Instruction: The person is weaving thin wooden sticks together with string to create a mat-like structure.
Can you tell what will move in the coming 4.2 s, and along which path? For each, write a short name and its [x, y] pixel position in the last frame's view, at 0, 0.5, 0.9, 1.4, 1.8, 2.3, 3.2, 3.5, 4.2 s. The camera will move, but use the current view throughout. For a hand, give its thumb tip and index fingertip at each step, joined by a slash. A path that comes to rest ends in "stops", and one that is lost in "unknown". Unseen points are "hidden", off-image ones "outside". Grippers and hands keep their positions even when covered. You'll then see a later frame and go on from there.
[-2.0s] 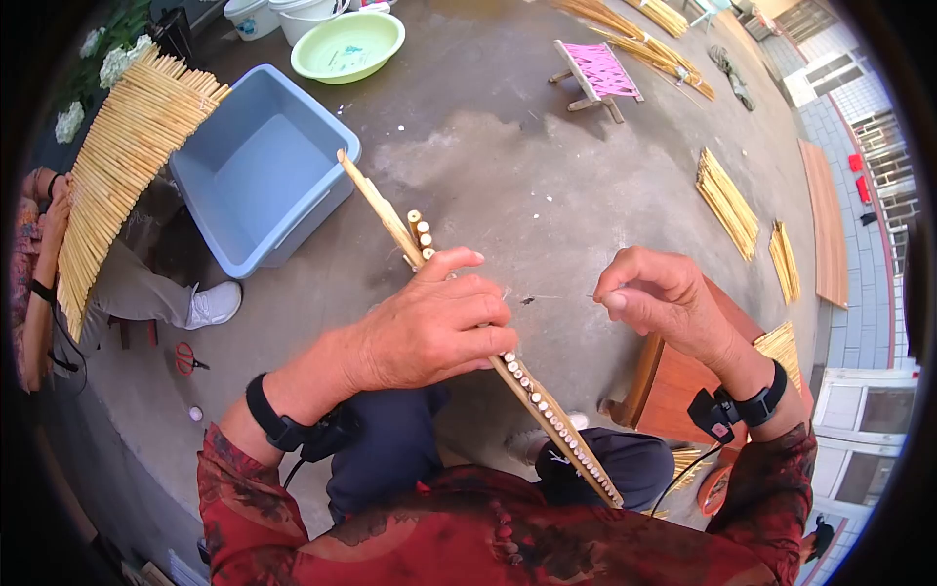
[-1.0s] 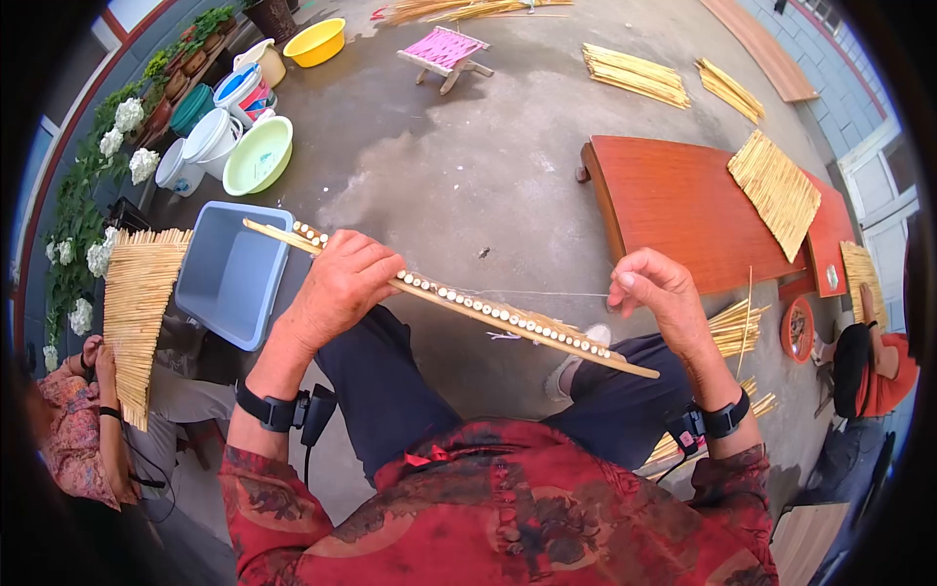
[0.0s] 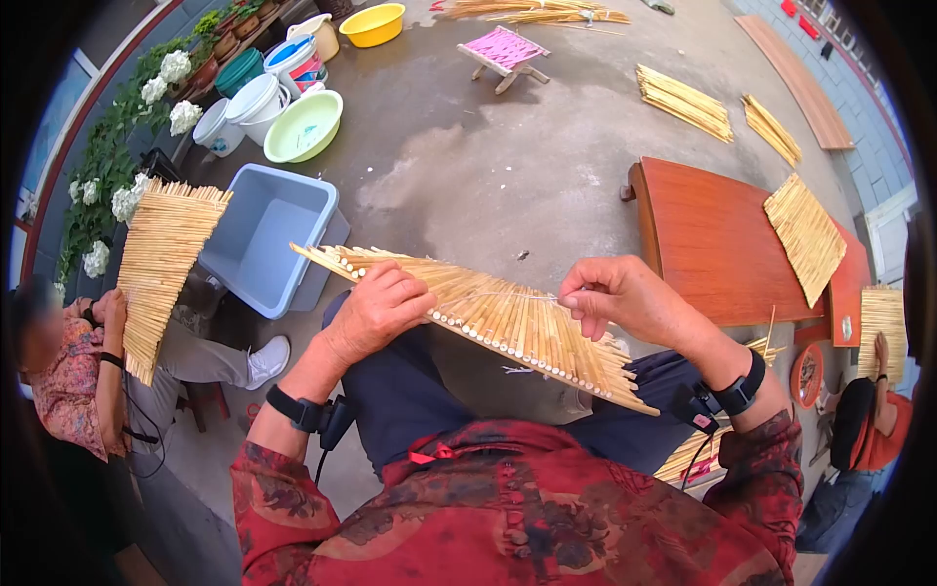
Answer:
woven stick mat: [483, 315] [432, 304] [429, 290] [433, 289] [430, 288] [428, 285] [409, 288] [421, 283] [413, 296]
needle with thread: [556, 299] [447, 311] [436, 323] [442, 326] [445, 330] [449, 332] [445, 299] [468, 274] [467, 275]
left hand: [423, 327]/[436, 309] [393, 335]/[400, 319] [398, 333]/[406, 314] [398, 339]/[404, 310] [400, 329]/[405, 311] [398, 330]/[406, 307] [406, 311]/[413, 288] [421, 283]/[423, 268] [420, 285]/[417, 268]
right hand: [560, 301]/[560, 309] [461, 317]/[458, 311] [466, 322]/[447, 319] [472, 331]/[439, 324] [478, 333]/[439, 328] [486, 332]/[443, 330] [488, 276]/[456, 282] [505, 252]/[473, 258] [496, 251]/[463, 260]

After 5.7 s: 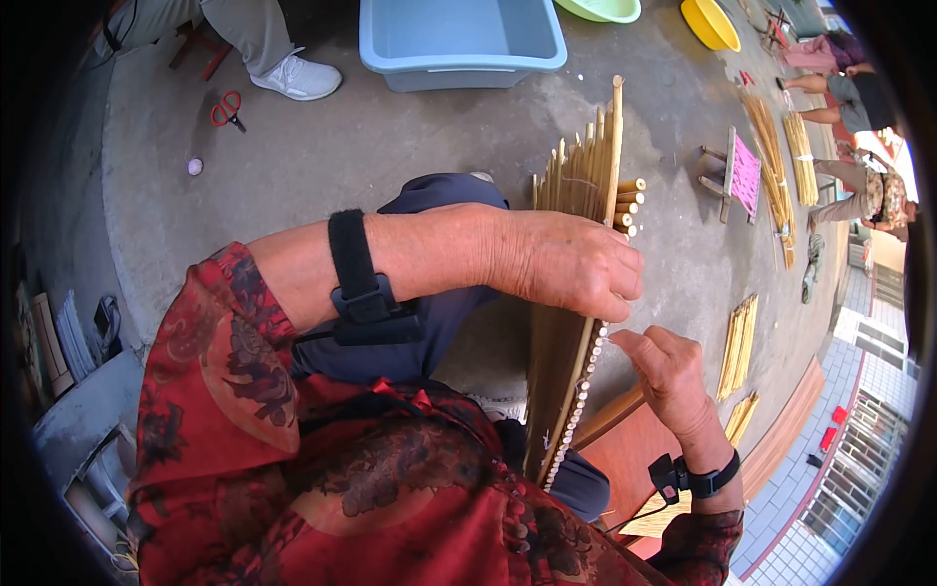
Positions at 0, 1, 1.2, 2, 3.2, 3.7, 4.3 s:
woven stick mat: [571, 315] [577, 316] [577, 316] [589, 312] [726, 384] [714, 424] [711, 408]
needle with thread: [606, 337] [615, 337] [603, 332] [569, 315] hidden hidden [794, 444]
left hand: [589, 310]/[604, 303] [598, 310]/[620, 310] [598, 313]/[621, 311] [597, 304]/[621, 304] [788, 351]/[807, 324] [784, 363]/[802, 333] [793, 366]/[809, 335]
right hand: [635, 357]/[619, 336] [629, 353]/[628, 339] [627, 352]/[626, 338] [583, 337]/[622, 297] [692, 461]/[694, 470] [767, 429]/[773, 435] [744, 465]/[760, 468]

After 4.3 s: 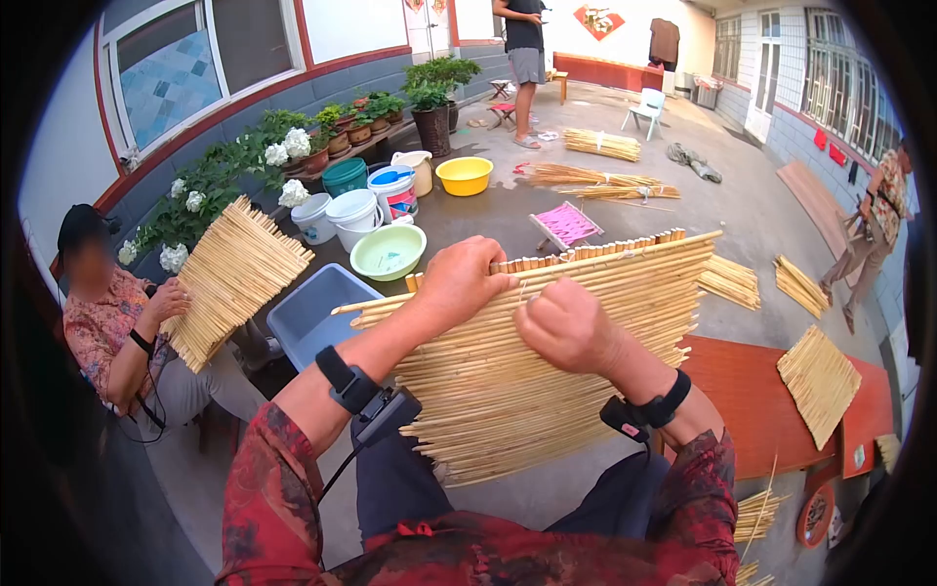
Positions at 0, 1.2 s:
woven stick mat: [520, 352] [526, 377]
needle with thread: [521, 293] [563, 352]
left hand: [510, 283]/[495, 267] [517, 353]/[508, 339]
right hand: [531, 338]/[528, 325] [564, 356]/[564, 357]

